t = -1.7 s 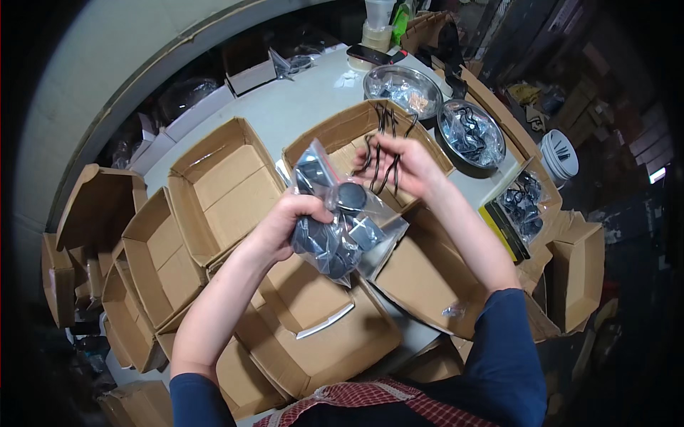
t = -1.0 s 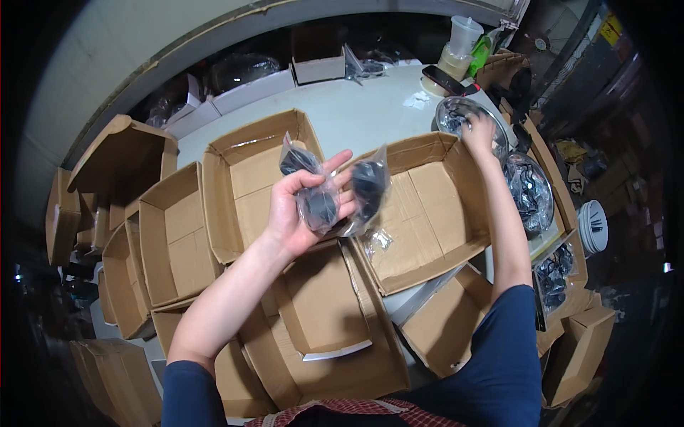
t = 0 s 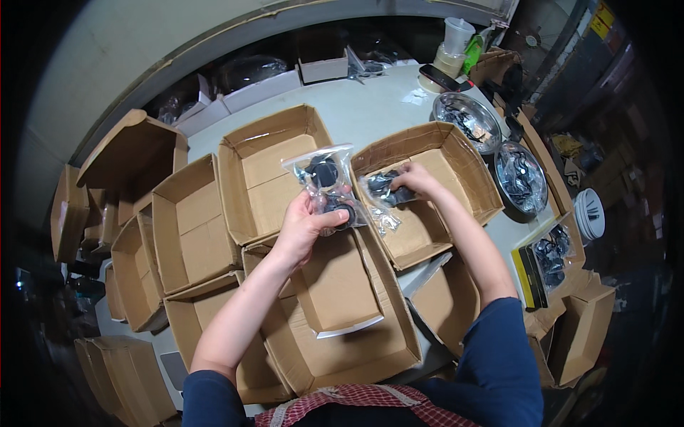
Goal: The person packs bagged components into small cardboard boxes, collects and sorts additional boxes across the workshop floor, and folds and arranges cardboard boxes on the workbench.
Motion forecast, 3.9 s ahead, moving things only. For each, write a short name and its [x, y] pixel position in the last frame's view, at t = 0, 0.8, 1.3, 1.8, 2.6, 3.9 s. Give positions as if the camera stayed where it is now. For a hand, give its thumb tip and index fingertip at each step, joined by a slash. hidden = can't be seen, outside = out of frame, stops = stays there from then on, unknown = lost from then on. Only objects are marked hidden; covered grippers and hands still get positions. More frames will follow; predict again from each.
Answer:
clear bag of black components: [387, 188] [498, 107] hidden hidden hidden hidden
clear bag of black components: [329, 187] [341, 204] [378, 222] hidden hidden hidden
left hand: [347, 217]/[343, 190] [339, 212]/[327, 183] [338, 262]/[336, 223] [212, 338]/[209, 322] outside outside
right hand: [391, 185]/[394, 178] [513, 103]/[502, 103] [386, 201]/[380, 190] [386, 235]/[380, 221] outside [162, 392]/[147, 387]

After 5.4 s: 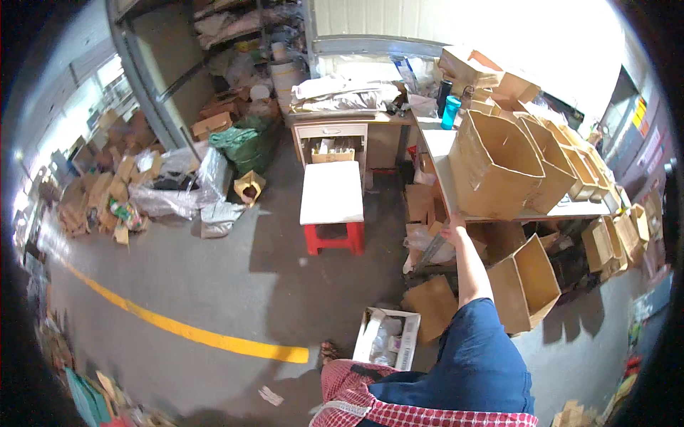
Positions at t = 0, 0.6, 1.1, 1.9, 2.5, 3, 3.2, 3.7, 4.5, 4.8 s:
wooden clipboard with papers: [324, 88] [324, 88] [324, 88] [324, 88] [328, 84] [327, 52] [338, 50] [357, 79] [361, 41] [352, 70]
flat stack of documents on a board: [369, 90] [369, 90] [369, 90] [369, 90] [369, 90] [369, 90] [369, 90] [369, 90] [368, 56] [372, 79]
left hand: outside [243, 314]/[239, 314] [364, 147]/[367, 150] [394, 96]/[401, 96] [351, 94]/[346, 77] [321, 58]/[326, 54] [331, 56]/[340, 51] [360, 93]/[364, 81] [353, 48]/[359, 44] [358, 75]/[363, 72]
right hand: [452, 206]/[450, 216] [465, 211]/[458, 217] [467, 226]/[465, 233] [467, 212]/[473, 221] [472, 230]/[476, 244] [475, 236]/[476, 244] [476, 232]/[476, 240] [476, 241]/[477, 245] [471, 232]/[473, 242] [474, 233]/[474, 242]

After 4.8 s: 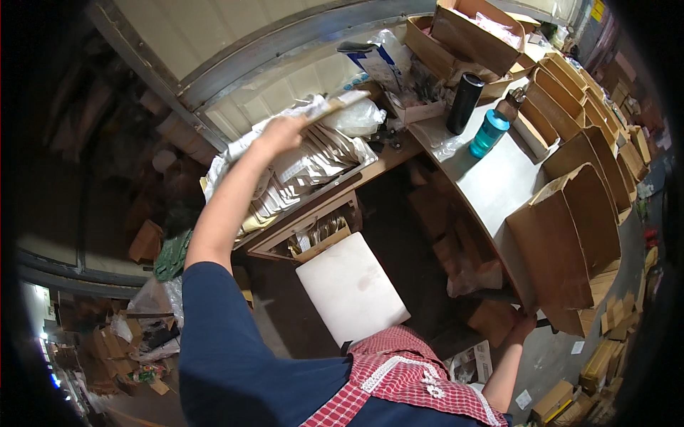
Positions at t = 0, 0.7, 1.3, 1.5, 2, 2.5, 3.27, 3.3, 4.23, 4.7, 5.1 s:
clear bag of black components: hidden hidden hidden hidden hidden [535, 236] [535, 236] [535, 236] [470, 232] [500, 251] [560, 155]
wooden clipboard with papers: [280, 126] [289, 138] [266, 111] [274, 118] [287, 140] stops
flat stack of documents on a board: [315, 115] [353, 118] [284, 108] [293, 116] [351, 129] stops
deep open cardboard box: [564, 237] [564, 237] [564, 237] [564, 237] [568, 236] [554, 222] [554, 222] [552, 224] [557, 232] stops
deep open cardboard box: [590, 160] [590, 160] [590, 160] [590, 160] [590, 160] [590, 160] [590, 160] [590, 160] [575, 199] [608, 268] [620, 322]
white paper slip: hidden hidden hidden hidden hidden hidden hidden hidden [606, 228] [609, 306] [611, 361]
left hand: [296, 134]/[300, 120] [273, 189]/[288, 143] [244, 135]/[254, 119] [253, 150]/[263, 134] [320, 196]/[326, 156] [510, 254]/[496, 239] [553, 227]/[562, 208] [549, 231]/[558, 210] [476, 238]/[491, 214] [542, 258]/[540, 240] [591, 175]/[591, 153]
right hand: [536, 305]/[533, 301] [534, 306]/[529, 304] [535, 305]/[529, 304] [531, 310]/[526, 307] [596, 307]/[590, 299] [545, 321]/[566, 295] [582, 291]/[585, 282] [579, 292]/[581, 285] [581, 269]/[587, 264] [598, 335]/[604, 332] [601, 363]/[603, 364]

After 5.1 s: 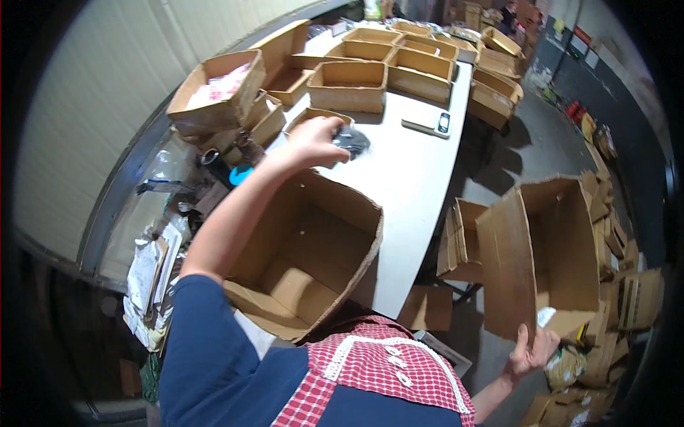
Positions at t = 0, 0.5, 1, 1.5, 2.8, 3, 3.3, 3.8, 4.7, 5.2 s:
clear bag of black components: [351, 142] [338, 149] stops
deep open cardboard box: [302, 256] [302, 256] [302, 256] [302, 256] [280, 271] [283, 262] [300, 248] [303, 241] stops
deep open cardboard box: [538, 259] [517, 291] [475, 307] [494, 346] outside outside outside outside [604, 254] [582, 192]
white paper slip: [545, 317] [540, 338] [444, 336] [423, 342] hidden hidden hidden hidden hidden hidden
left hand: [340, 155]/[338, 128] [463, 225]/[477, 213] [471, 358]/[502, 341] [428, 353]/[445, 335] [310, 331]/[314, 312] [289, 304]/[285, 281] [307, 280]/[313, 266] [512, 416]/[506, 406] [600, 296]/[599, 294] [604, 229]/[602, 231]
right hand: [526, 329]/[531, 328] [526, 341]/[546, 332] [482, 399]/[493, 393] [482, 415]/[491, 416] outside outside outside outside [612, 332]/[615, 326] [620, 256]/[619, 252]

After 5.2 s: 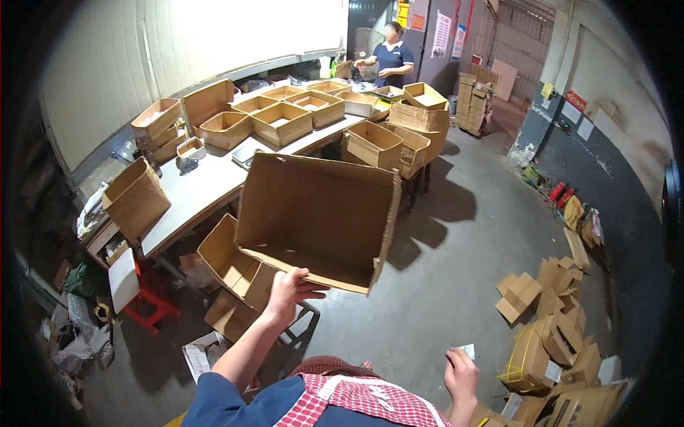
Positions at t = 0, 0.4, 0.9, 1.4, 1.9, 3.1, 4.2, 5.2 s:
deep open cardboard box: [318, 221] [249, 188] [198, 172] [208, 158] [201, 156] [196, 157] hidden hidden
left hand: [303, 268]/[316, 275] [254, 231]/[264, 232] [207, 193]/[214, 196] [194, 171]/[198, 183] [180, 165]/[183, 176] [252, 175]/[247, 173] [261, 125]/[253, 120] [272, 127]/[264, 123]
right hand: [452, 361]/[450, 353] [413, 295]/[408, 290] [389, 215]/[387, 215] [359, 165]/[357, 165] [329, 118]/[324, 117] [297, 145]/[293, 145] [338, 83]/[337, 83] [336, 79]/[335, 79]

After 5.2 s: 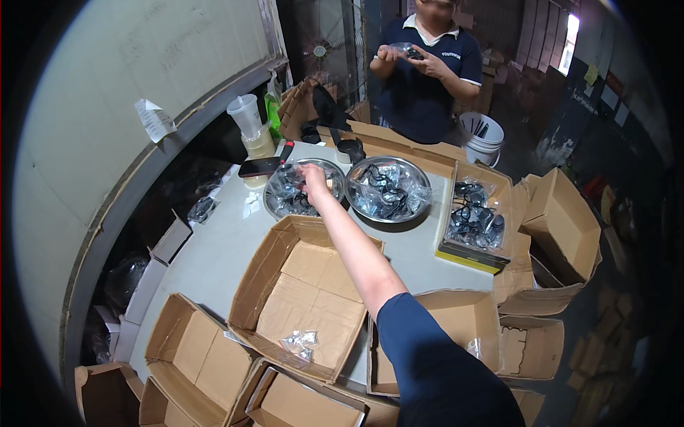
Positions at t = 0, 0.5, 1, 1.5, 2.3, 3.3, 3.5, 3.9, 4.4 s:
clear bag of black components: [291, 179] [300, 175] [293, 162] [314, 157] hidden hidden hidden hidden hidden
left hand: [238, 415]/[216, 411] [246, 422]/[224, 419] outside outside outside outside outside outside outside
right hand: [299, 166]/[297, 168] [316, 163]/[301, 160] [330, 142]/[294, 152] [322, 145]/[317, 152] [288, 177]/[307, 169] [288, 217]/[297, 192] [294, 210]/[296, 190] [279, 217]/[284, 217] [310, 351]/[293, 308]

